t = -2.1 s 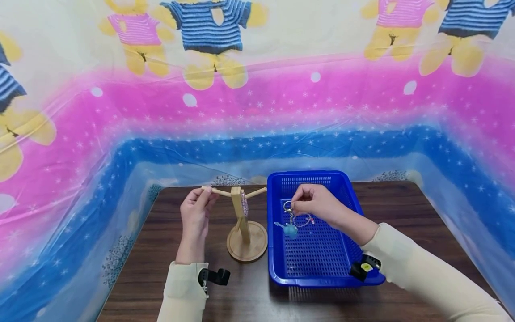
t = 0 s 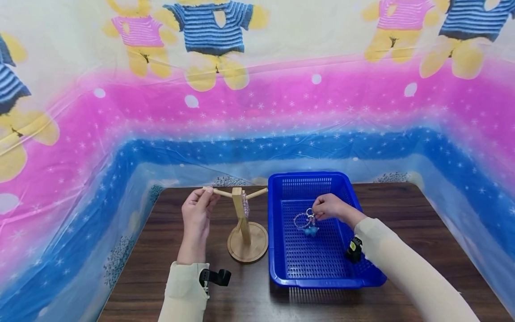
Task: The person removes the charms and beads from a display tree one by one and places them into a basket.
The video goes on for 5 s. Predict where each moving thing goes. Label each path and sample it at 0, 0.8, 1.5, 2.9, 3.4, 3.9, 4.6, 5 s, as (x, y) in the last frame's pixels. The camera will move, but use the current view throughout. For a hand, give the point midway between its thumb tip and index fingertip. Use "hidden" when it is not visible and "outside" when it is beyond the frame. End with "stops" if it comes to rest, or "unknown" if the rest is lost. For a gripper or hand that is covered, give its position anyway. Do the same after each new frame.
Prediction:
blue charm keychain: (311, 226) (314, 223) (313, 219) (316, 219) stops
right hand: (305, 209) (313, 202) (312, 200) (319, 207) (316, 209) (317, 210) (315, 208) (309, 197)

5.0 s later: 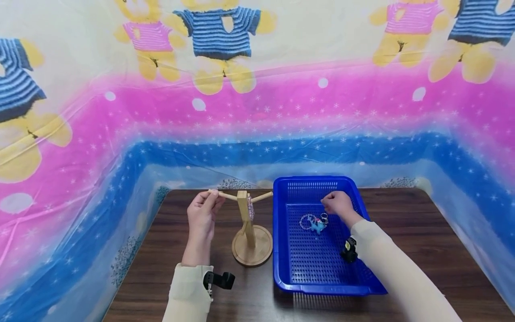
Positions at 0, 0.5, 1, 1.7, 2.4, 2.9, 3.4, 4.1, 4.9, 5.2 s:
pink-purple bead bracelet: (250, 208) (250, 208) (250, 208) (250, 208) (252, 211) (253, 214) (250, 218) (245, 220) stops
left hand: (214, 191) (215, 191) (215, 191) (215, 191) (218, 187) (222, 184) (228, 183) (238, 180) (241, 181) (231, 186)
right hand: (315, 200) (300, 196) (283, 197) (267, 191) (266, 198) (264, 207) (256, 216) (244, 225) (239, 225) (239, 225)

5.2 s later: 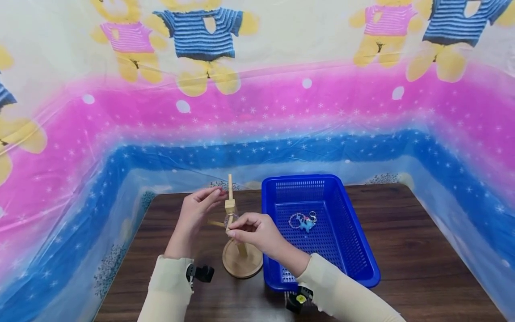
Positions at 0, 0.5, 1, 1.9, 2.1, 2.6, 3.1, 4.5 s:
left hand: (218, 188) (210, 207) (214, 215) stops
right hand: (226, 227) (225, 227) (226, 227) (233, 220) (237, 216) (236, 213) (233, 215) (230, 219)

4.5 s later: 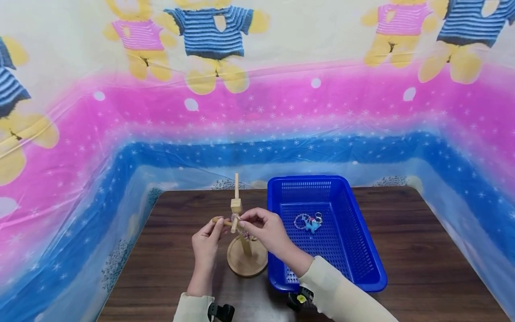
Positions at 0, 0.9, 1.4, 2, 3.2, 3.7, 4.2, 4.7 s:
pink-purple bead bracelet: (237, 224) (238, 231) (237, 235) (237, 238) (256, 239) (270, 229) (279, 224) (286, 219)
right hand: (236, 218) (235, 223) (235, 225) (234, 228) (252, 227) (266, 219) (275, 214) (282, 210)

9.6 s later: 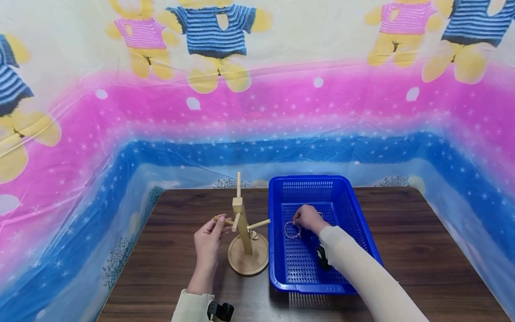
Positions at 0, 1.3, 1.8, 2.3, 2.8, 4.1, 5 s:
left hand: (222, 213) (222, 214) (222, 214) (222, 214) (223, 214) (224, 208) (229, 205)
right hand: (287, 220) (287, 215) (285, 215) (278, 217) (267, 217) (262, 225) (252, 240)

